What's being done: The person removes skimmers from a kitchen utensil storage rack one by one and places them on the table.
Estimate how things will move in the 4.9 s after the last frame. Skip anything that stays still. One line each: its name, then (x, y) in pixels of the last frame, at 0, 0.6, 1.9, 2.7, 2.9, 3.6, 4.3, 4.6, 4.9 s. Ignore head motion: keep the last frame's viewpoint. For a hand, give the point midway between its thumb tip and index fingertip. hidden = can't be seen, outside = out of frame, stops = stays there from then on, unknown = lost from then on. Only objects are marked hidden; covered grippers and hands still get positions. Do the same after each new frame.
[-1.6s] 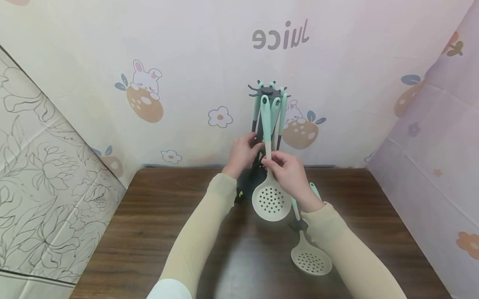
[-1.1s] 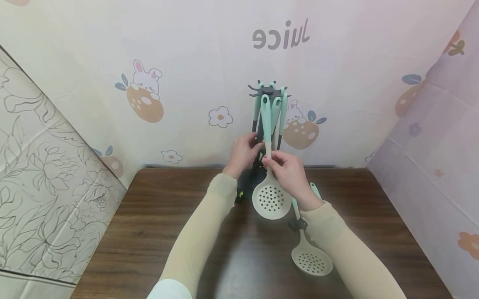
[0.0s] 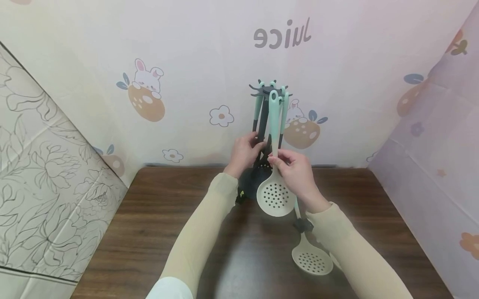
cream skimmer with mint handle: (275, 170) (281, 175) (315, 188) (338, 198) (342, 201) (364, 209) (372, 224) (377, 226) (379, 233)
right hand: (276, 158) (282, 163) (316, 172) (337, 179) (342, 181) (361, 190) (369, 205) (372, 209) (372, 215)

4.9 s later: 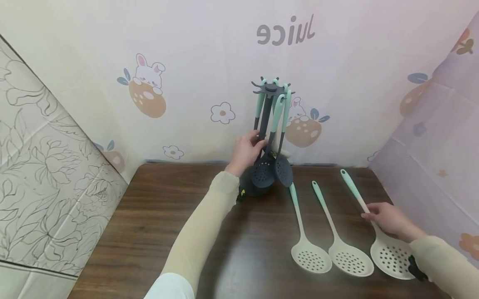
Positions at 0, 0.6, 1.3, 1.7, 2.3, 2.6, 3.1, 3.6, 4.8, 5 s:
cream skimmer with mint handle: (379, 233) (374, 242) stops
left hand: (273, 136) (273, 137) (272, 137) (272, 136) (272, 135) (273, 127) (275, 129) (275, 126) (278, 129) (279, 129)
right hand: (372, 215) (369, 224) (371, 224) (371, 224) (370, 224) (371, 224) stops

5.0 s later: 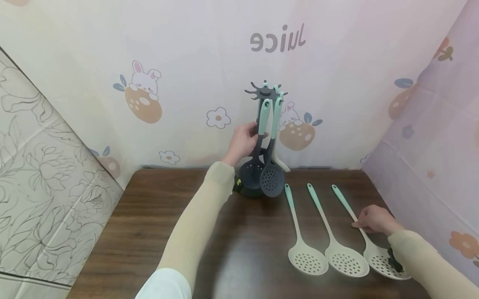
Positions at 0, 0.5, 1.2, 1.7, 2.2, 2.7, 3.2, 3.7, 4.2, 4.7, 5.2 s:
right hand: (367, 226) (355, 206) (293, 167) (272, 145) (267, 143) (267, 142) (266, 143) (267, 147) (266, 146) stops

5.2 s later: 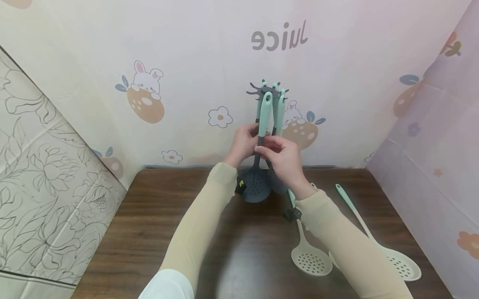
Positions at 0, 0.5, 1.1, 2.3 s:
dark gray skimmer with mint handle: (258, 153) (260, 158) (274, 154) (346, 179)
right hand: (265, 143) (266, 150) (281, 147) (348, 165)

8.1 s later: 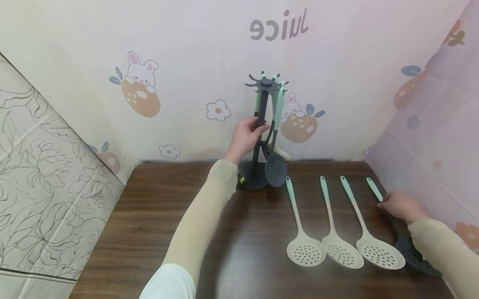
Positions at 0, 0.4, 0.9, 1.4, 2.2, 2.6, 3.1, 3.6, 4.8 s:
dark gray utensil rack: (260, 131) (260, 131) (260, 131) (260, 132) (261, 139) (261, 139) (261, 139) (262, 139) (267, 138)
left hand: (275, 124) (274, 124) (272, 133) (273, 138) (270, 141) (269, 142) (271, 151) (267, 160) (280, 177)
right hand: (392, 206) (353, 182) (302, 161) (278, 149) (272, 135) (269, 132) (263, 126) (263, 128) (267, 127)

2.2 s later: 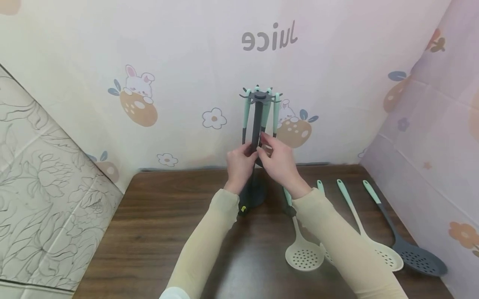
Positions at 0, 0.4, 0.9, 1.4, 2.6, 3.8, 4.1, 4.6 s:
left hand: (264, 146) (263, 147) (265, 155) (262, 164) (275, 181) (257, 177) (255, 176) (253, 173)
right hand: (266, 140) (263, 137) (257, 131) (257, 134) (261, 133) (267, 127) stops

